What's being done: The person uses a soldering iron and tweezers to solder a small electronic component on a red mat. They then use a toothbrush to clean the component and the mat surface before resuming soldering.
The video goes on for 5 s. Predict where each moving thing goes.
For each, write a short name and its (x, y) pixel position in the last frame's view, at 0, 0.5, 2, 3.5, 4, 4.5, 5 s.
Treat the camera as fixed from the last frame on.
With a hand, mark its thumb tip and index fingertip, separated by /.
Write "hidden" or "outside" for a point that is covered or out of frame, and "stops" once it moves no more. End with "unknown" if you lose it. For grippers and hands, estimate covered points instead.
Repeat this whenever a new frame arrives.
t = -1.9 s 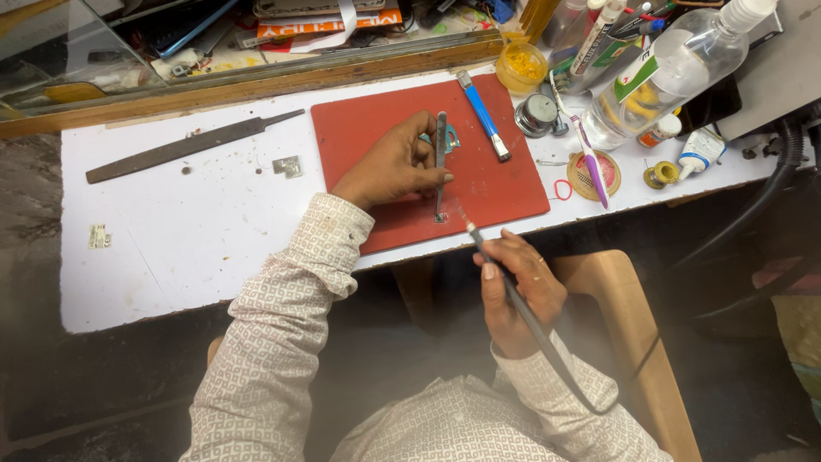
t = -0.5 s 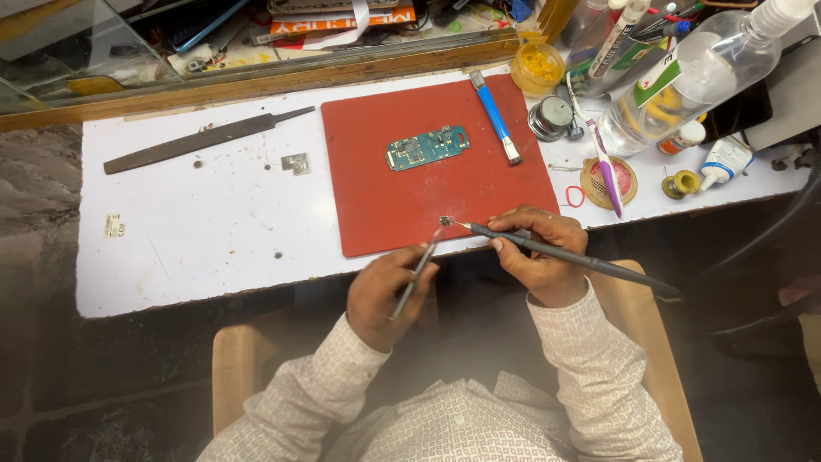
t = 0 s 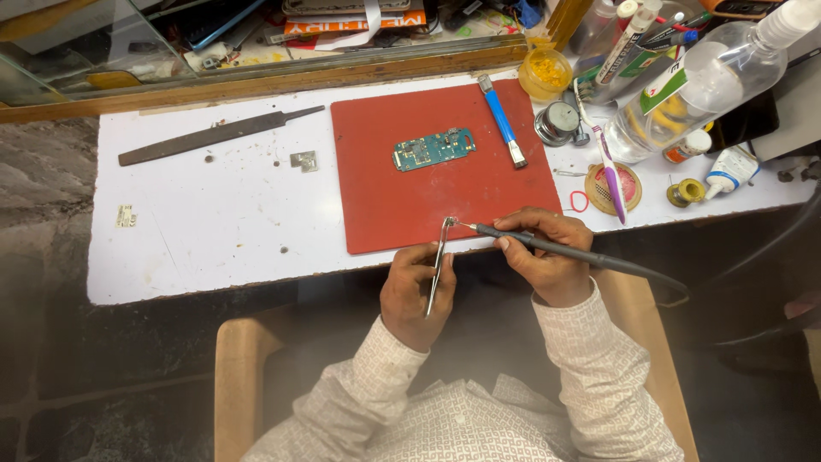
black soldering iron: (554, 248) (545, 238) (553, 253) (560, 246) (550, 239) (532, 200) (523, 186)
left hand: (453, 259)/(430, 264) (460, 260)/(441, 262) (437, 254)/(427, 247) (457, 261)/(452, 249) (455, 257)/(450, 242) stops
right hand: (500, 239)/(502, 225) (498, 233)/(498, 221) (496, 239)/(496, 223) (513, 230)/(513, 216) (504, 230)/(503, 217) (488, 212)/(485, 203) (483, 203)/(478, 202)

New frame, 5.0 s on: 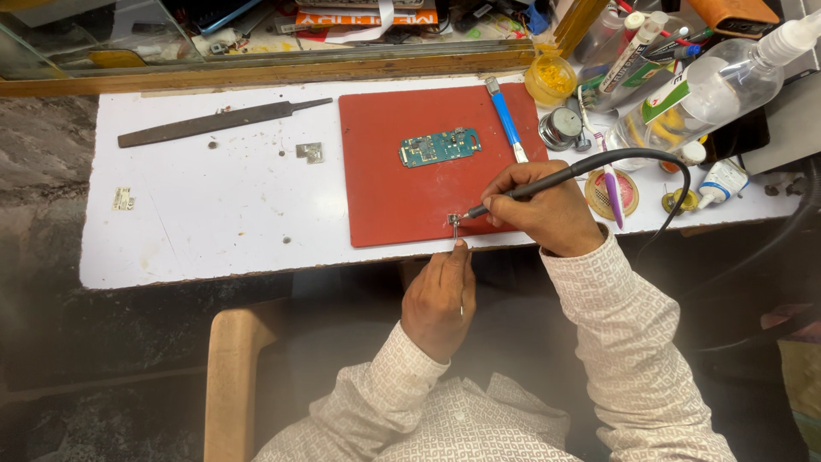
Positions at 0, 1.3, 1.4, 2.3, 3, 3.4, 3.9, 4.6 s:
black soldering iron: (532, 187) (534, 187) (534, 187) (533, 188) (519, 160) (511, 149) stops
right hand: (492, 203)/(487, 202) (492, 197)/(490, 199) (490, 198)/(489, 201) (490, 198)/(488, 200) (496, 156)/(494, 179) (488, 146)/(490, 169) (485, 148)/(486, 172) (483, 151)/(486, 173)

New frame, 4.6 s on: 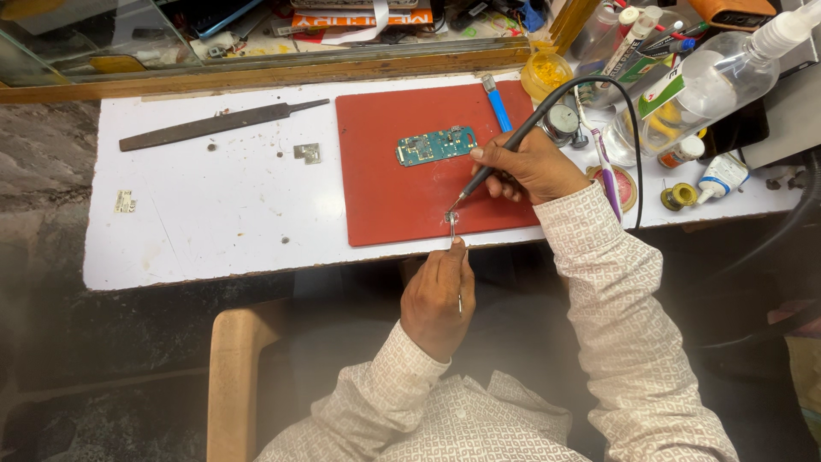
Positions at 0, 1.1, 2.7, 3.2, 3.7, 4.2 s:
black soldering iron: (508, 146) (512, 154) (518, 156) (520, 158) (531, 180) (537, 275)
right hand: (479, 151)/(482, 173) (480, 161)/(487, 178) (485, 162)/(490, 178) (484, 163)/(490, 177) (503, 175)/(495, 182) (487, 249)/(490, 231)

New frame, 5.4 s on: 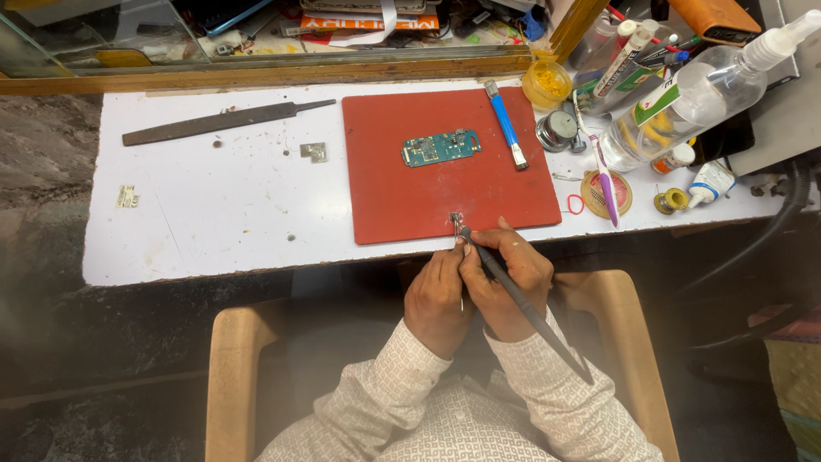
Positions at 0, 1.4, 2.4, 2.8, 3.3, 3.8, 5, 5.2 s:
black soldering iron: (518, 298) (520, 294) (520, 292) (526, 291) (530, 283) (534, 284) (535, 270) (538, 274)

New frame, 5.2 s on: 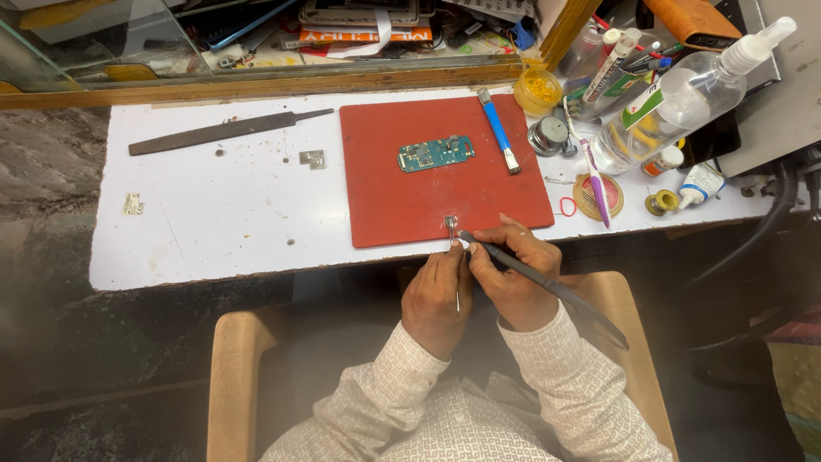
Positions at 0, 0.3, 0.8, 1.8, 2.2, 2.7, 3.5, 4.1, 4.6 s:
metal tweezers: (455, 271) (456, 269) (456, 269) (436, 255) (352, 208) (320, 179) stops
black soldering iron: (534, 275) (532, 270) (530, 270) (586, 250) (591, 205) (559, 142) (566, 124) (523, 137) (523, 137)
blue-handled cutter: (498, 130) (498, 130) (498, 130) (498, 130) (498, 130) (498, 130) (503, 109) (419, 154) (678, 184)
left hand: (462, 262)/(458, 244) (462, 263)/(458, 243) (462, 263)/(458, 243) (445, 242)/(439, 232) (370, 196)/(365, 186) (312, 179)/(262, 182) (513, 133)/(495, 139) (429, 182)/(422, 196) (540, 259)/(519, 255)
right hand: (478, 241)/(480, 235) (477, 238)/(482, 231) (475, 236)/(480, 229) (547, 228)/(552, 216) (604, 207)/(590, 197) (587, 154)/(577, 147) (599, 154)/(586, 141) (544, 165)/(511, 166) (671, 196)/(668, 188)

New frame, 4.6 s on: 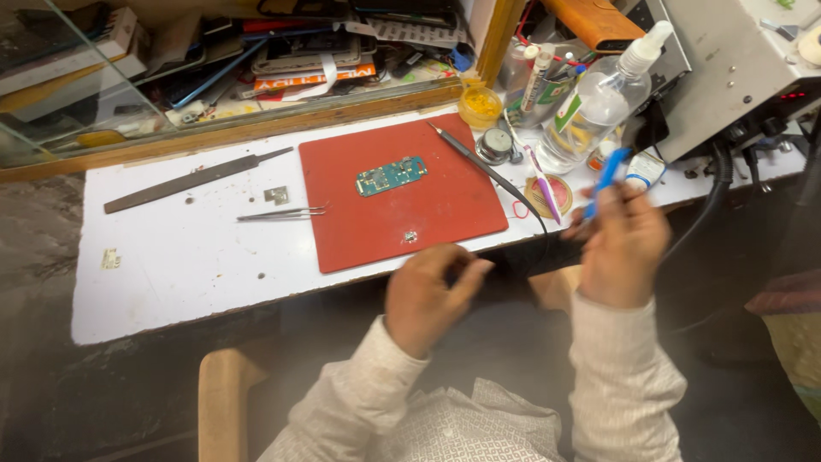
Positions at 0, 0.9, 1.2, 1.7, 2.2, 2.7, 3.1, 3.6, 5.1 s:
blue-handled cutter: (605, 182) (620, 168) (624, 163) stops
purple and white toothbrush: (543, 182) (543, 182) (543, 182) (543, 182) (608, 149) (717, 94) (783, 102) hidden (456, 367)
left hand: (483, 265)/(466, 264) (380, 253)/(375, 249) (379, 257)/(374, 253) (375, 256)/(371, 253) (373, 256)/(370, 252) (375, 256)/(371, 252) (380, 257)/(375, 253) (381, 257)/(376, 253) (396, 260)/(401, 246)
right hand: (600, 194)/(598, 187) (576, 161)/(581, 154) (515, 170)/(517, 160) (550, 168)/(554, 157) (526, 139)/(526, 122) (714, 112)/(730, 83) (782, 95)/(774, 86) (707, 10)/outside (463, 400)/(448, 361)

